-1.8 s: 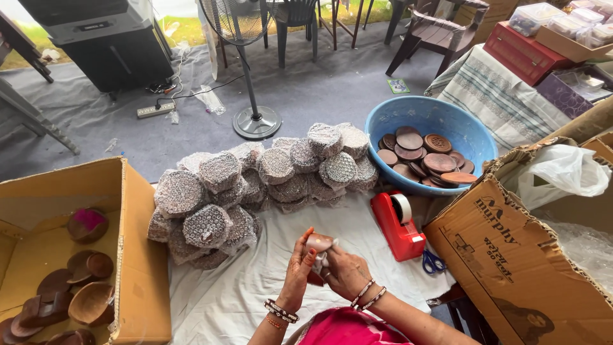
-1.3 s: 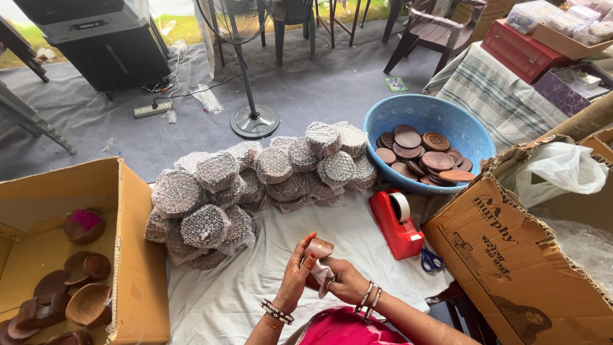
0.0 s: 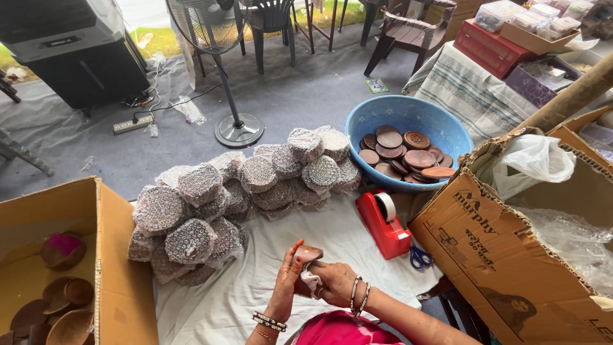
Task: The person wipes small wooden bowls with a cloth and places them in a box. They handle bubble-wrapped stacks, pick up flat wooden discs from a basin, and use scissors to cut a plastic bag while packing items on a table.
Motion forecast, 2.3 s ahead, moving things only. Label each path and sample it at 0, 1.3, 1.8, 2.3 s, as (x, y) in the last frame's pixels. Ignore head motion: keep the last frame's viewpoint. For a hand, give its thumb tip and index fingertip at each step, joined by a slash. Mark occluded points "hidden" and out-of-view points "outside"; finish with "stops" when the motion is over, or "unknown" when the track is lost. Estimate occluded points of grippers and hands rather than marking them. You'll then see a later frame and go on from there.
pale pink wiping cloth: (311, 282) (344, 268) stops
left hand: (297, 255)/(303, 240) (287, 257)/(282, 253) (287, 250)/(283, 244) (285, 291)/(276, 268)
right hand: (315, 288)/(308, 275) (351, 282)/(347, 265) stops

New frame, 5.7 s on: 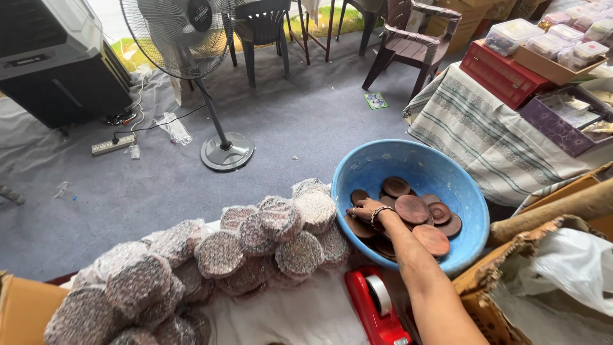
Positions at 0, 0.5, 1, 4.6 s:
right hand: (348, 212)/(355, 209) (373, 232)/(375, 230) (383, 243)/(380, 237) (377, 211)/(398, 204)

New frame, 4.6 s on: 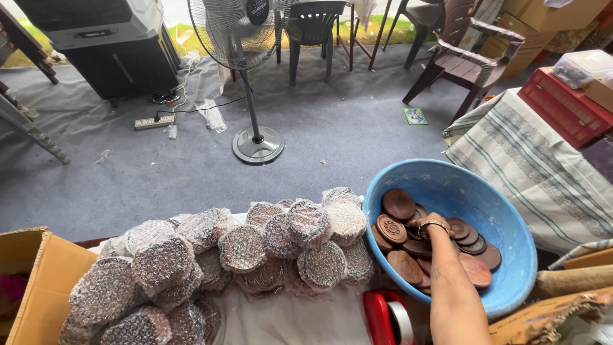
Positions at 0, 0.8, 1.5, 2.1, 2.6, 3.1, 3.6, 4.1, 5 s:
dark rimmed wooden disc: hidden hidden outside (329, 341) (324, 336) (319, 330) stops
dark wooden disc: hidden (408, 220) (331, 341) (330, 336) outside outside outside (334, 329) (421, 234)
right hand: (409, 224)/(432, 221) (411, 229)/(412, 222) (338, 330)/(335, 321) outside/(332, 323) outside/(311, 334) outside outside (339, 328)/(338, 309) (424, 232)/(429, 229)

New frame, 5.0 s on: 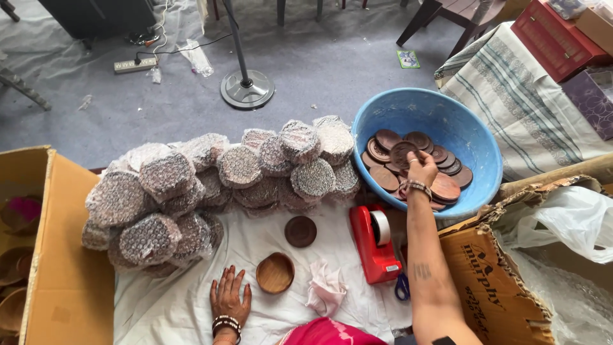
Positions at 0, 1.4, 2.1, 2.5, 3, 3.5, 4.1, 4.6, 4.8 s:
stack of carved wooden discs: hidden hidden (408, 155) (333, 246) (258, 313) (252, 316) (262, 297) (259, 297) (256, 300)
right hand: (407, 152)/(411, 150) (428, 153)/(440, 146) (411, 149)/(416, 147) (334, 243)/(333, 235) (309, 293)/(312, 273) (334, 299)/(335, 283) (313, 300)/(317, 286) (311, 295)/(311, 297) (313, 288)/(312, 290)

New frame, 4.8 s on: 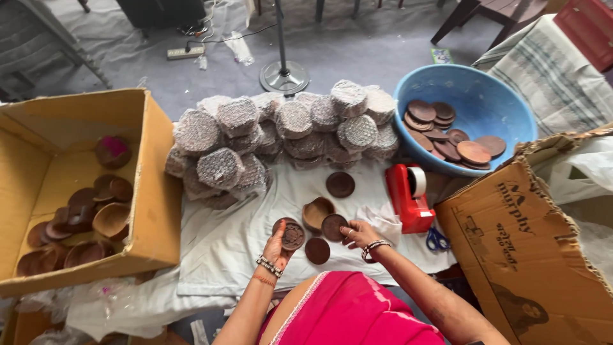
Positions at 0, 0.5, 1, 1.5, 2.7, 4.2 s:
stack of carved wooden discs: (290, 235) (292, 243) (295, 249) (296, 245) (305, 237) (323, 212)
plain reddish wooden disc: (317, 251) (317, 251) (316, 251) (334, 227) (322, 214) hidden
small brown wooden disc: (334, 227) (320, 213) (320, 213) (320, 213) hidden hidden
left hand: (281, 222)/(290, 223) (288, 230)/(291, 231) (290, 234)/(295, 234) (288, 233)/(291, 234) (292, 226)/(297, 226) (318, 216)/(315, 200)
right hand: (341, 228)/(340, 232) (343, 216)/(345, 214) (321, 262)/(313, 238) (338, 228)/(340, 224) (325, 231)/(327, 231) (359, 230)/(364, 229)

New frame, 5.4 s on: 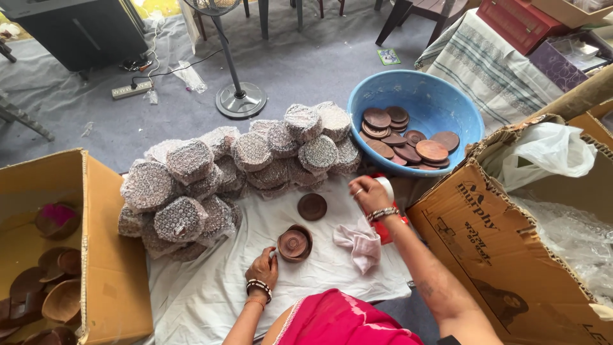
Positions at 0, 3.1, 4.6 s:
dark wooden disc: hidden (375, 143) (300, 238)
left hand: (275, 256)/(273, 248) (283, 269)/(283, 266) (309, 253)/(293, 225)
right hand: (353, 185)/(351, 186) (381, 145)/(386, 141) (353, 266)/(350, 243)

